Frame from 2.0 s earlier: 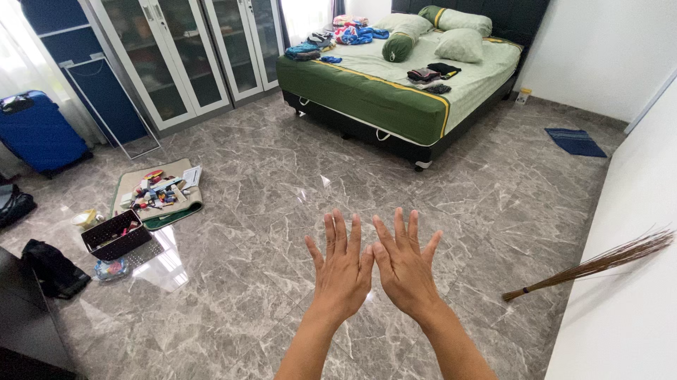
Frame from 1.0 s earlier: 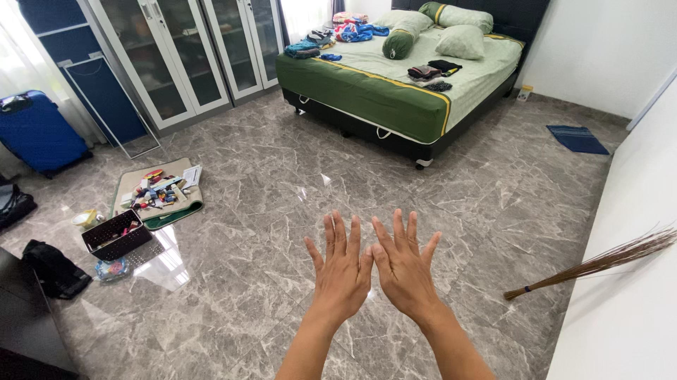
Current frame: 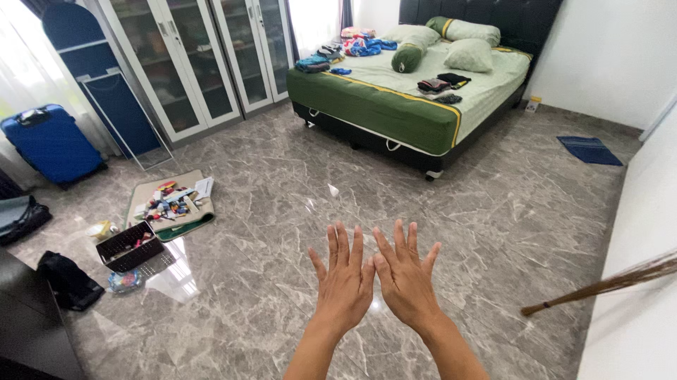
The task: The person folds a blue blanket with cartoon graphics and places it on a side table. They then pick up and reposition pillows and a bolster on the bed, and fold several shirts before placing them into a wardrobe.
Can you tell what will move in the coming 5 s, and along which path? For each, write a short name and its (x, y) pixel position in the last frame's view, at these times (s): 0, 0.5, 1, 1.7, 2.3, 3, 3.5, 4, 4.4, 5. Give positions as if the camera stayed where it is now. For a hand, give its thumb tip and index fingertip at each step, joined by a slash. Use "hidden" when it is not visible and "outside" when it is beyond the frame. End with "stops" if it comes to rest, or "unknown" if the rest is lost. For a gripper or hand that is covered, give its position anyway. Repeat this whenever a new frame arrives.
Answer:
small dark blue cloth: (341, 71) (341, 71) (341, 71) (341, 71) (341, 71) (341, 71) (341, 71) (332, 73) (287, 20) (268, 5)
left hand: (370, 261)/(354, 230) (372, 231)/(355, 201) (346, 189)/(335, 164) (326, 133)/(324, 135) (315, 75)/(312, 68) (300, 43)/(297, 39) (305, 42)/(304, 39) (306, 48)/(304, 46) (285, 21)/(280, 18) outside/(268, 2)
right hand: (377, 258)/(375, 232) (379, 231)/(379, 207) (357, 183)/(362, 164) (347, 128)/(348, 131) (332, 71)/(331, 65) (317, 46)/(316, 42) (323, 60)/(323, 57) (323, 72)/(324, 73) (292, 20)/(292, 18) (271, 1)/(271, 1)

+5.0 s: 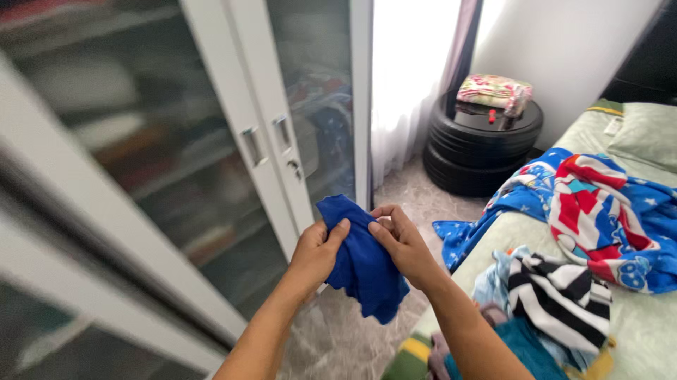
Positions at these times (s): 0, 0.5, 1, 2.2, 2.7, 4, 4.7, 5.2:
blue cartoon blanket with stars: (592, 216) (592, 216) (592, 216) (613, 233) (638, 115) (648, 97) outside (649, 82)
small dark blue cloth: (362, 259) (439, 183) (549, 203) (676, 269) stops
left hand: (346, 223)/(354, 231) (443, 152)/(449, 159) (516, 143)/(519, 148) (586, 171)/(585, 177) (663, 116)/(661, 109) outside (618, 125)/(610, 128) (667, 103)/outside
right hand: (374, 229)/(371, 220) (441, 181)/(449, 166) (558, 190)/(564, 184) (611, 215)/(636, 219) outside outside outside outside

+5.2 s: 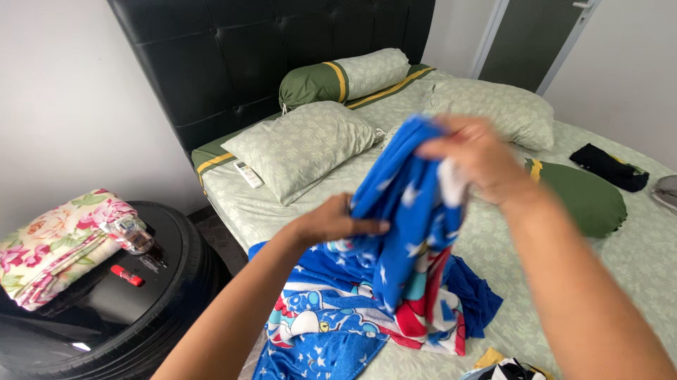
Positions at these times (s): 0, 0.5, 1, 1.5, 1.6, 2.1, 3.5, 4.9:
blue cartoon blanket with stars: (391, 264) (410, 268) (373, 264) (357, 192) (337, 170) (343, 297) (309, 307) (273, 331)
left hand: (384, 230)/(382, 217) (303, 209)/(306, 207) (340, 222)/(339, 229) (221, 150)/(218, 144) (151, 41)/(154, 46) (307, 257)/(305, 244) (289, 233)/(281, 228) (196, 250)/(212, 240)
right hand: (430, 154)/(418, 143) (524, 134)/(535, 119) (395, 150)/(388, 146) outside outside (404, 241)/(404, 227) (345, 258)/(332, 252) (215, 239)/(192, 229)

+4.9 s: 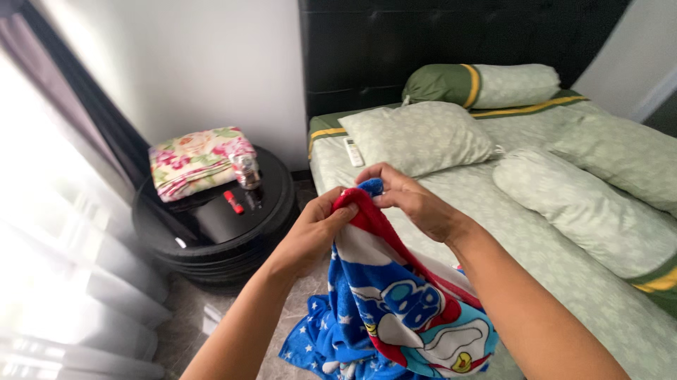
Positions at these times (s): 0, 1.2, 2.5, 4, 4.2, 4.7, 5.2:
blue cartoon blanket with stars: (391, 301) (151, 271) (124, 290) (227, 256) (218, 250) (222, 246) (265, 229)
left hand: (354, 206)/(367, 203) outside outside (166, 136)/(174, 129) (139, 112)/(145, 105) (137, 196)/(107, 174) (264, 71)/(275, 44)
right hand: (374, 204)/(355, 188) (237, 206)/(227, 209) (291, 239)/(286, 238) (288, 170)/(291, 173) (287, 162)/(288, 163) (300, 191)/(297, 181) (247, 174)/(243, 141)

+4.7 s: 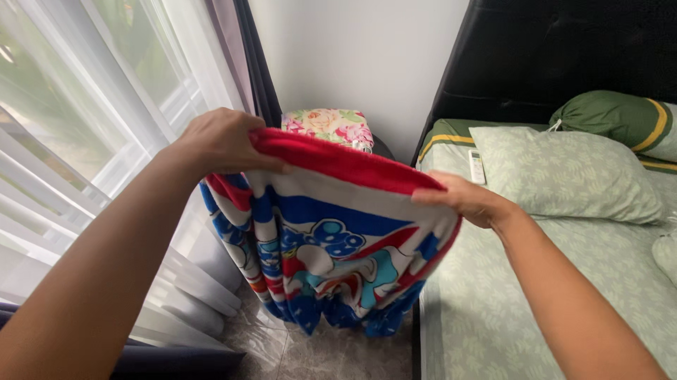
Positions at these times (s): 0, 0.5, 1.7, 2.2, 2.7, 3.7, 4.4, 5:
blue cartoon blanket with stars: (333, 232) (388, 232) (547, 334) (530, 312) (525, 321) (539, 300) (494, 249) (276, 228)
left hand: (280, 170)/(260, 144) (436, 81)/(458, 57) (529, 278)/(524, 257) (451, 303)/(451, 294) (453, 294)/(426, 273) (470, 311)/(453, 316) (419, 202)/(423, 199) outside/(56, 68)
right hand: (416, 199)/(411, 187) (383, 175)/(382, 141) (676, 352)/outside (484, 317)/(485, 290) outside/(525, 368) outside/(547, 365) (529, 249)/(526, 239) (372, 116)/(372, 104)

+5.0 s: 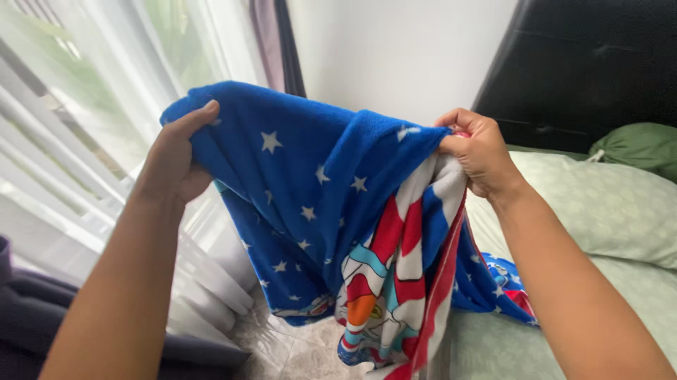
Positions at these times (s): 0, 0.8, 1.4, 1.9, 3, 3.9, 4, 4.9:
blue cartoon blanket with stars: (354, 216) (295, 205) (302, 230) (318, 265) (335, 229) (399, 235) (414, 227) (404, 190)
left hand: (213, 102)/(236, 100) (44, 98)/(63, 85) (100, 112)/(109, 114) (188, 176)/(203, 166) (353, 152)/(356, 159) (334, 281)/(336, 264) (328, 280)/(332, 259) (312, 93)/(315, 77)
right hand: (430, 139)/(431, 130) (585, 175)/(586, 176) (568, 185)/(558, 176) (488, 208)/(480, 196) (373, 155)/(365, 160) (471, 127)/(466, 129) (508, 114)/(503, 116) (635, 224)/(632, 214)

